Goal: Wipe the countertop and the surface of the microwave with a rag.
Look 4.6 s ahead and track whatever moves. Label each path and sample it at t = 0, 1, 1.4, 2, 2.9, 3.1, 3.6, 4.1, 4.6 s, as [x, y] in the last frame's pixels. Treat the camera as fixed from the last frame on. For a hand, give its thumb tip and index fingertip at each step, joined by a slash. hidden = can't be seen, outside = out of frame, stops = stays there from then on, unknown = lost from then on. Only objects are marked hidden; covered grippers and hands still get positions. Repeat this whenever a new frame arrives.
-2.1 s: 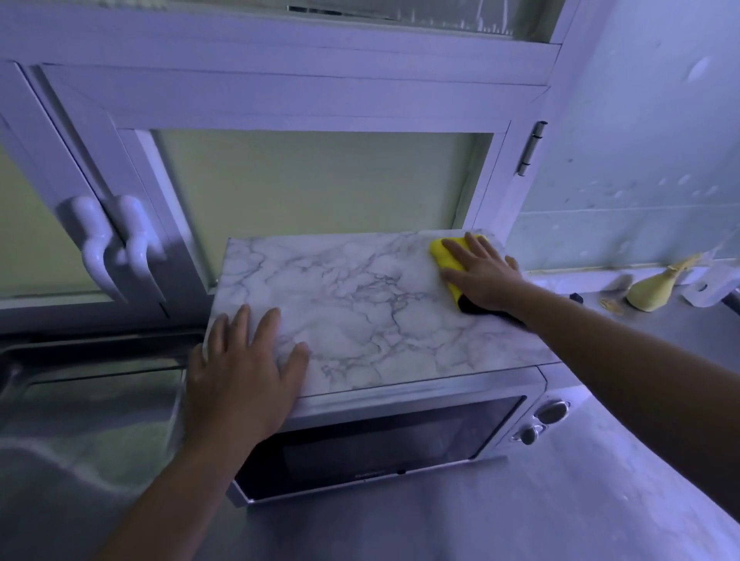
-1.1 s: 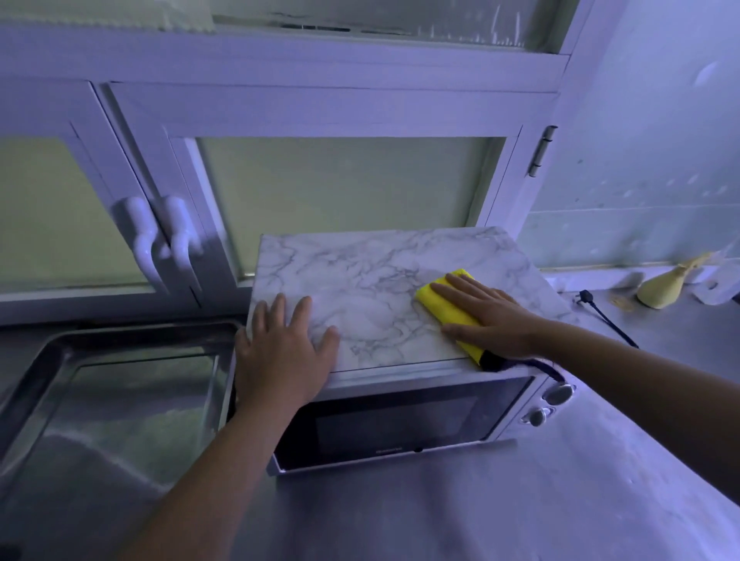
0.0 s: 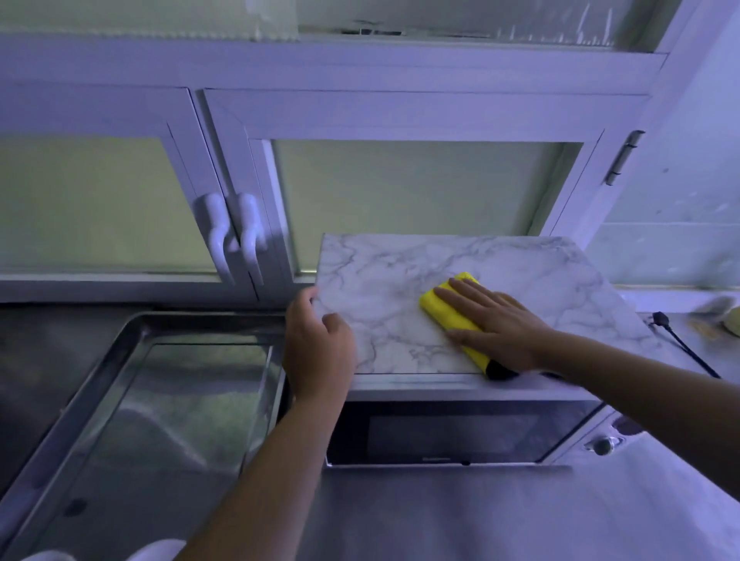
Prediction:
yellow rag with black trim: [458, 317] [419, 356] [389, 261] [320, 308] [337, 244] [319, 286] [409, 352] [625, 367] [721, 436]
left hand: [321, 318]/[315, 289] [302, 325]/[302, 299] [299, 331]/[314, 312] [280, 325]/[290, 315] [269, 326]/[268, 311] [275, 324]/[269, 313] [347, 346]/[334, 310] [409, 365]/[405, 330] [425, 439]/[423, 403]
right hand: [448, 331]/[439, 283] [414, 384]/[391, 329] [371, 266]/[377, 236] [310, 327]/[301, 284] [314, 253]/[325, 224] [298, 300]/[304, 260] [387, 375]/[399, 315] [599, 372]/[615, 328] [739, 411]/[707, 422]

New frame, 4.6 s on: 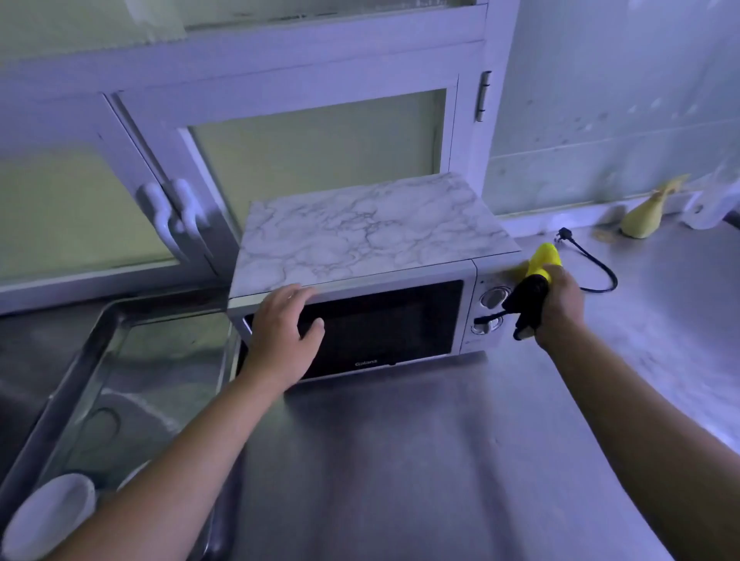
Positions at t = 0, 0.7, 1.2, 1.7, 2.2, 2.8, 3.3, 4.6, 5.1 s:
yellow rag with black trim: [534, 285] [508, 323] [410, 301] [257, 329] [274, 424] [417, 391] [430, 310] [466, 308] [356, 340]
left hand: [316, 320]/[315, 298] [262, 265]/[254, 245] [272, 259]/[269, 242] stops
right hand: [541, 263]/[527, 278] [502, 328]/[506, 312] [377, 316]/[423, 295] [233, 363]/[267, 319] [293, 404]/[287, 394] [429, 358]/[425, 366] [405, 306]/[437, 307] [447, 308]/[474, 296] [328, 326]/[366, 343]

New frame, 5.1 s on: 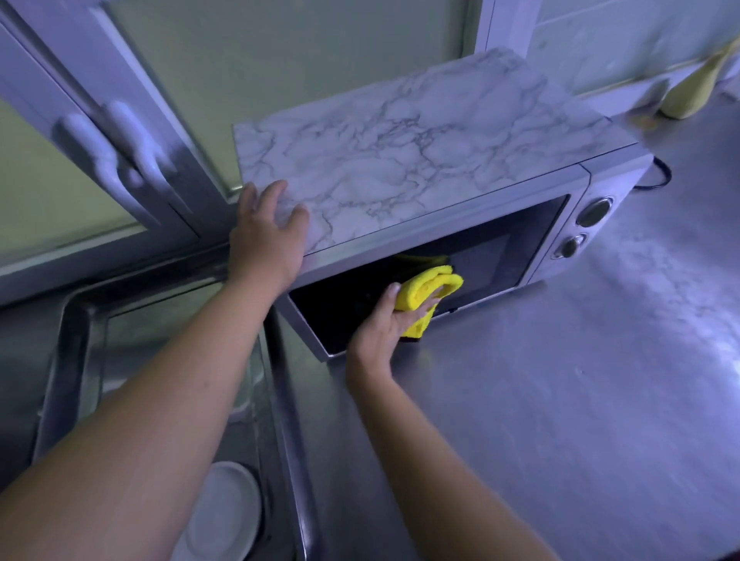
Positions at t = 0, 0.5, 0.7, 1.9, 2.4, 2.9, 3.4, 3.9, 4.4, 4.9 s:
yellow rag with black trim: [425, 294] [311, 352] [345, 440] [466, 329] [477, 426] [541, 269] [421, 325] [328, 389] [513, 362] [535, 256]
right hand: [391, 283]/[434, 294] [295, 349]/[324, 328] [378, 402]/[351, 401] [424, 350]/[432, 317] [498, 388]/[479, 394] [517, 269]/[533, 265] [403, 323]/[425, 322] [361, 372]/[338, 381] [524, 359]/[523, 344] [503, 238]/[544, 252]

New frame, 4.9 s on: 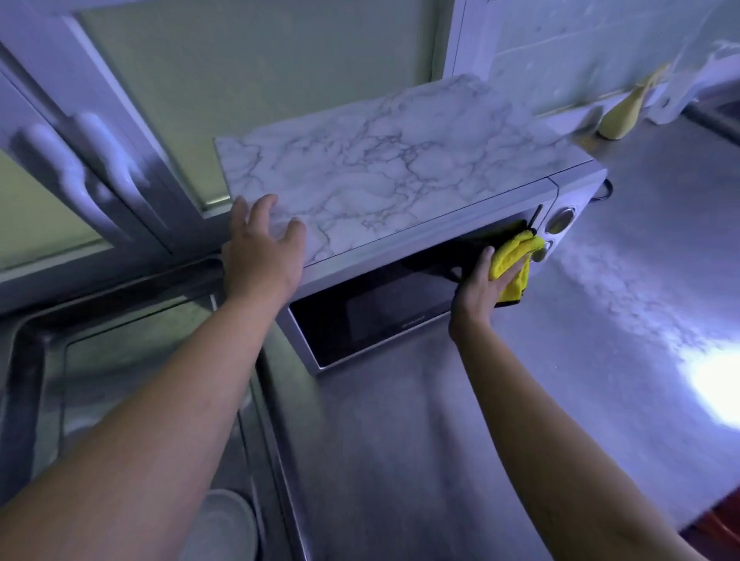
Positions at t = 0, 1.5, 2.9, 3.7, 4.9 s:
yellow rag with black trim: [513, 261] [605, 299] [579, 242] [652, 229] [512, 302]
left hand: [291, 219]/[273, 196] [294, 219]/[278, 207] [508, 162]/[485, 141] stops
right hand: [485, 246]/[519, 258] [646, 274]/[627, 274] [572, 255]/[561, 247] [638, 229]/[649, 222] [526, 289]/[523, 290]

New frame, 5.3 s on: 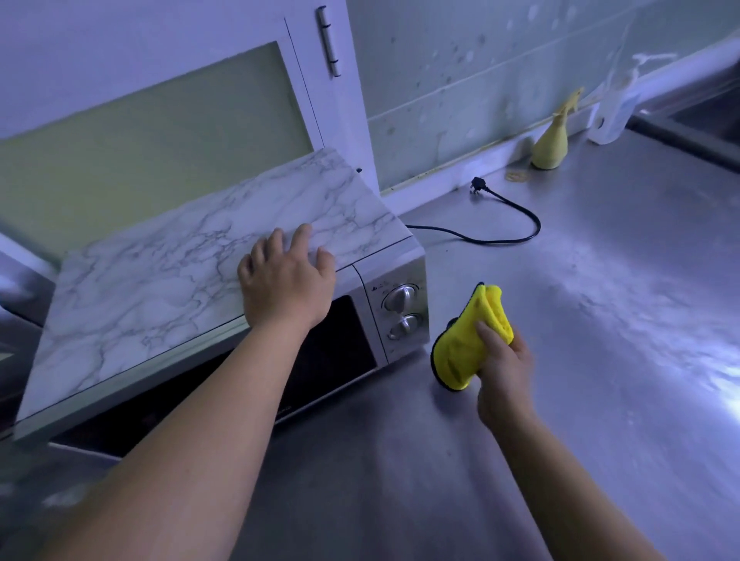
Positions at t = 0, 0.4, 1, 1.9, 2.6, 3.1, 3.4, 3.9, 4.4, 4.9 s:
yellow rag with black trim: [469, 335] [410, 247] [434, 341] [423, 301] [456, 270] [442, 321] [432, 351] [450, 311] [426, 329] [404, 404]
right hand: [474, 324]/[475, 312] [430, 224]/[397, 227] [431, 312]/[418, 316] [418, 312]/[417, 287] [448, 284]/[454, 253] [412, 343]/[421, 325] [402, 375]/[407, 356] [445, 313]/[442, 308] [396, 328]/[397, 324] [417, 386]/[411, 387]

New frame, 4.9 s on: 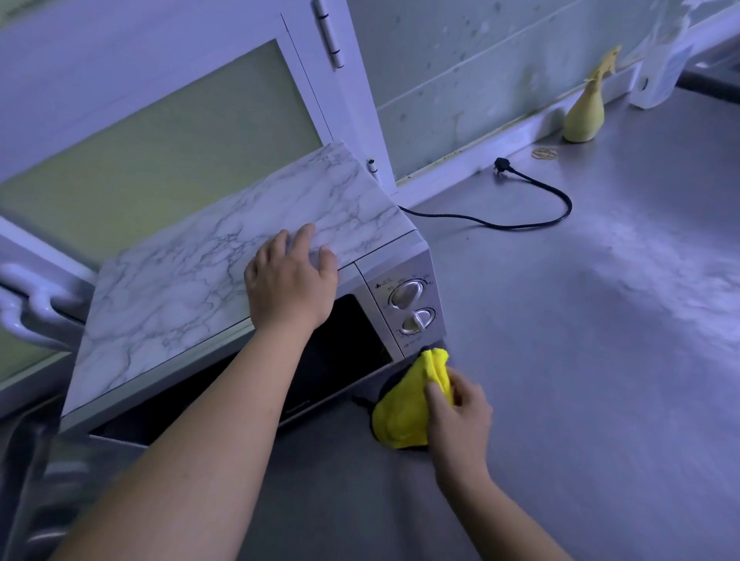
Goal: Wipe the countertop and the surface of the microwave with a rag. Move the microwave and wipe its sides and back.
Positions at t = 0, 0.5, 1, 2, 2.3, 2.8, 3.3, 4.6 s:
yellow rag with black trim: [410, 403] [422, 339] [332, 472] outside outside stops
microwave with marble-patterned top: [245, 298] [245, 298] [245, 298] [245, 298] [245, 298] [245, 298] [250, 311] [273, 365]
left hand: [319, 248]/[306, 225] [320, 248]/[307, 226] [309, 261]/[308, 236] outside/[549, 538] [404, 498]/[421, 503] [91, 374]/[93, 409] [128, 360]/[90, 399] [324, 398]/[218, 436]
right hand: [427, 384]/[420, 384] [427, 343]/[439, 328] [376, 421]/[353, 404] [599, 493]/[592, 483] [530, 405]/[527, 404] [351, 213]/[381, 216] [353, 237]/[378, 233] [364, 230]/[399, 206]

